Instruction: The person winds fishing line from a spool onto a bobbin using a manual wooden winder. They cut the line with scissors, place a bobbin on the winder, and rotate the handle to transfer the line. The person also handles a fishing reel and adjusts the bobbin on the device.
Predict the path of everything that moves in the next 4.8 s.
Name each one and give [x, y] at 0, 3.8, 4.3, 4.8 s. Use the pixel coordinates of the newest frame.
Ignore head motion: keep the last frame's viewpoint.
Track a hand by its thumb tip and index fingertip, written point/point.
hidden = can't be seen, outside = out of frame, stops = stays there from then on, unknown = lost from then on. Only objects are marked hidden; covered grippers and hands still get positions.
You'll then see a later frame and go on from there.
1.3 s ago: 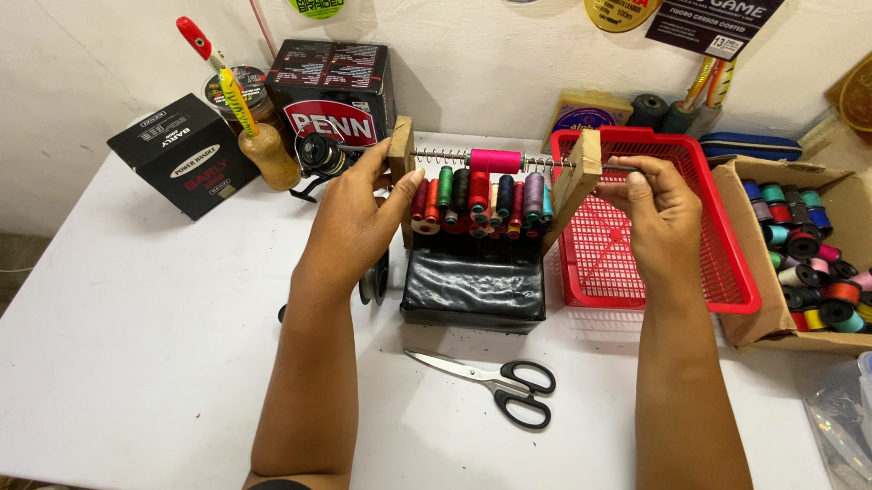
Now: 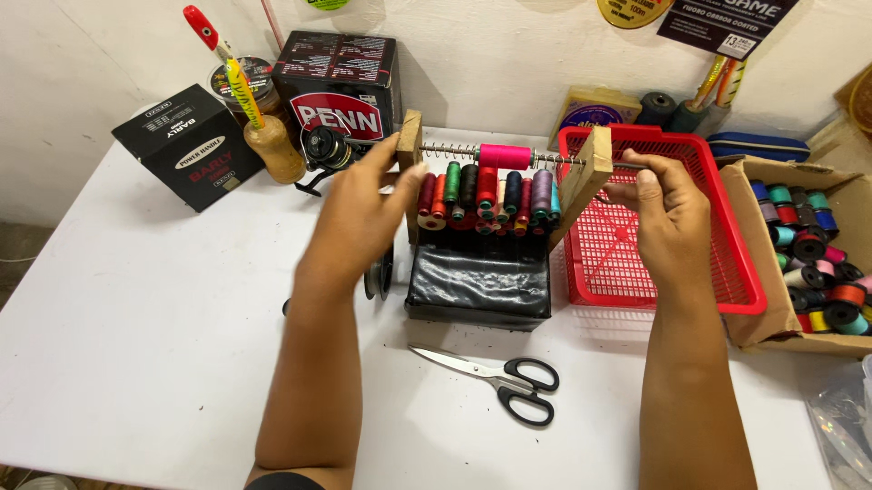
left hand: [414, 165]/[395, 134] [113, 148]/[185, 119] outside [224, 273]/[271, 291]

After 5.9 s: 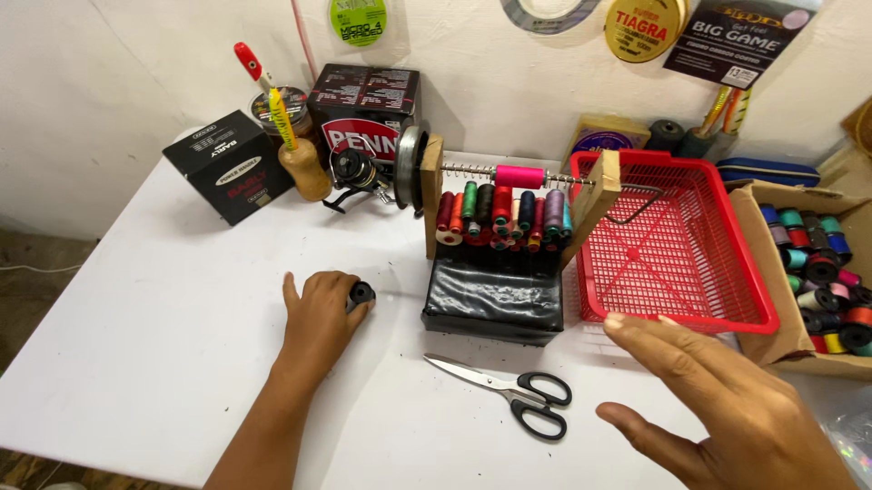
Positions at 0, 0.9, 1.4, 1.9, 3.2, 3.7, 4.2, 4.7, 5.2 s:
black plastic bobbin: hidden [569, 322] [528, 340] [543, 330] [527, 344] [542, 331] [550, 297] [559, 285] [578, 295]
left hand: [367, 306]/[357, 289] [577, 357]/[578, 304] [532, 341]/[536, 269] [495, 321]/[491, 245] [529, 365]/[534, 296] [520, 349]/[521, 265] [526, 337]/[542, 262] [564, 311]/[565, 279] [581, 325]/[578, 273]
right hand: [608, 416]/[612, 321] [571, 374]/[586, 307] [519, 381]/[544, 323] [550, 360]/[558, 303] [531, 378]/[530, 322] [547, 362]/[544, 307] [542, 337]/[562, 285] [560, 305]/[564, 267] [591, 298]/[584, 281]

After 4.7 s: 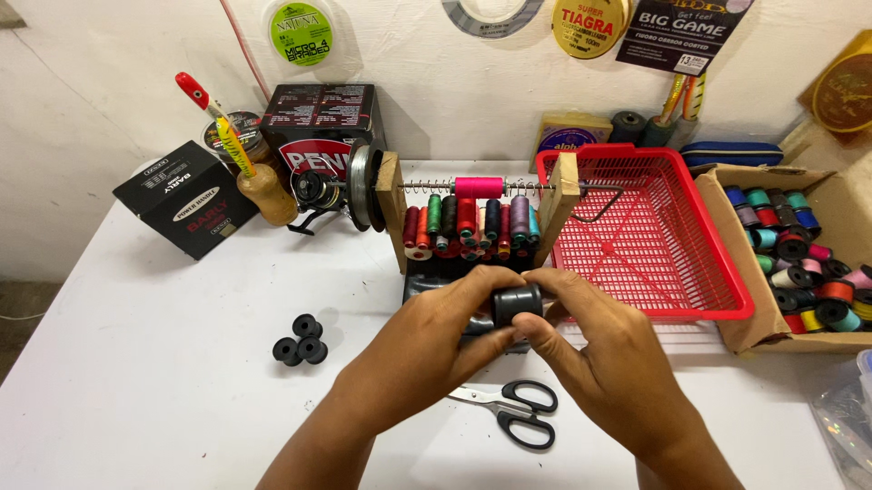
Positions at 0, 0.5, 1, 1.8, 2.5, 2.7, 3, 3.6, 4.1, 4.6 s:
black plastic bobbin: [516, 305] [533, 316] [531, 310] [520, 307] [562, 285] [711, 267] [732, 296] [686, 274] [553, 271] [493, 321]
left hand: [524, 332]/[524, 296] [541, 346]/[534, 292] [537, 343]/[527, 289] [515, 332]/[515, 292] [492, 333]/[500, 255] [434, 239]/[438, 232] [469, 250]/[479, 230] [481, 256]/[493, 221] [459, 254]/[488, 230] [458, 324]/[481, 295]
right hand: [521, 325]/[525, 281] [549, 316]/[544, 296] [545, 308]/[540, 291] [540, 314]/[536, 290] [569, 306]/[581, 268] [718, 291]/[769, 273] [730, 325]/[793, 308] [686, 300]/[717, 259] [555, 282]/[558, 253] [498, 333]/[498, 307]

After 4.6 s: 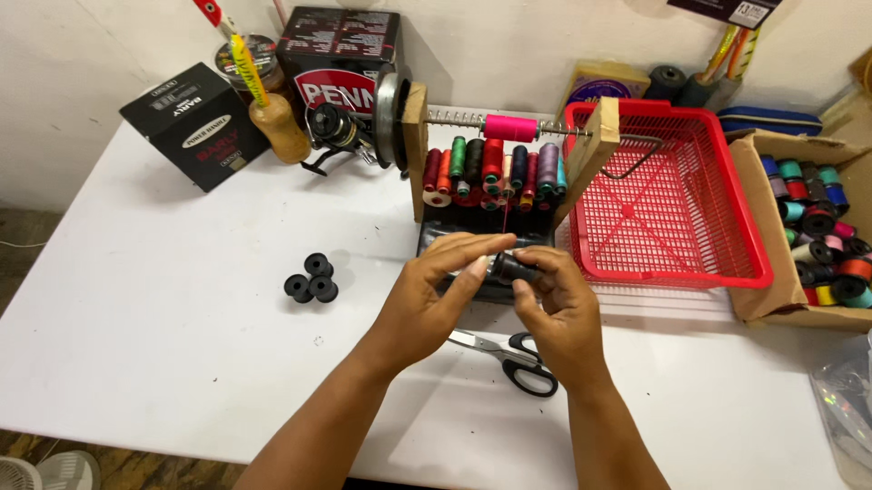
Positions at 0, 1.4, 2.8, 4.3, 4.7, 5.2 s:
black plastic bobbin: [514, 268] [479, 285] [464, 336] [483, 314] [464, 325] [487, 324]
left hand: [486, 264]/[511, 236] [462, 283]/[485, 258] [443, 279]/[490, 270] [477, 303]/[470, 301] [454, 289]/[477, 269] [458, 290]/[488, 286]
right hand: [518, 281]/[521, 255] [486, 306]/[487, 282] [463, 350]/[470, 332] [476, 330]/[475, 306] [469, 339]/[471, 315] [493, 347]/[500, 316]

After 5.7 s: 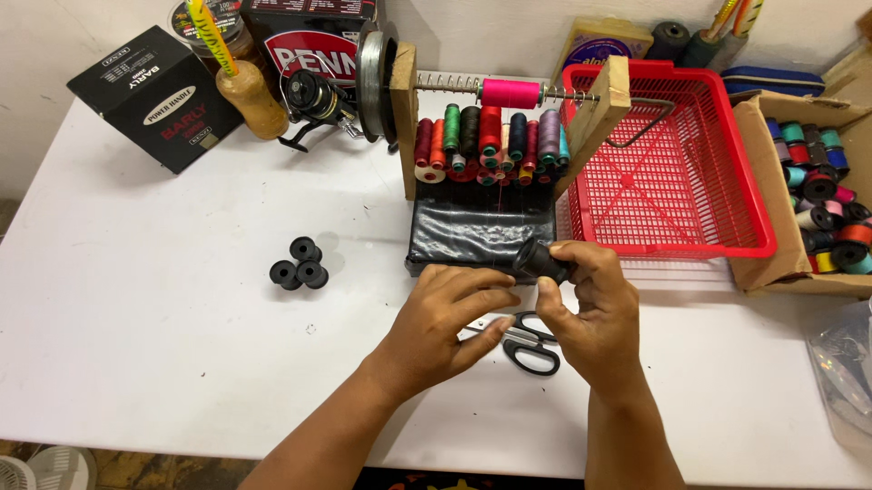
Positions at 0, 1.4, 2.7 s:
black plastic bobbin: [542, 261] [477, 324] [499, 290]
left hand: [511, 320]/[519, 299] [465, 283]/[470, 292] [485, 311]/[482, 299]
right hand: [544, 281]/[559, 255] [486, 344]/[483, 315] [490, 306]/[491, 279]

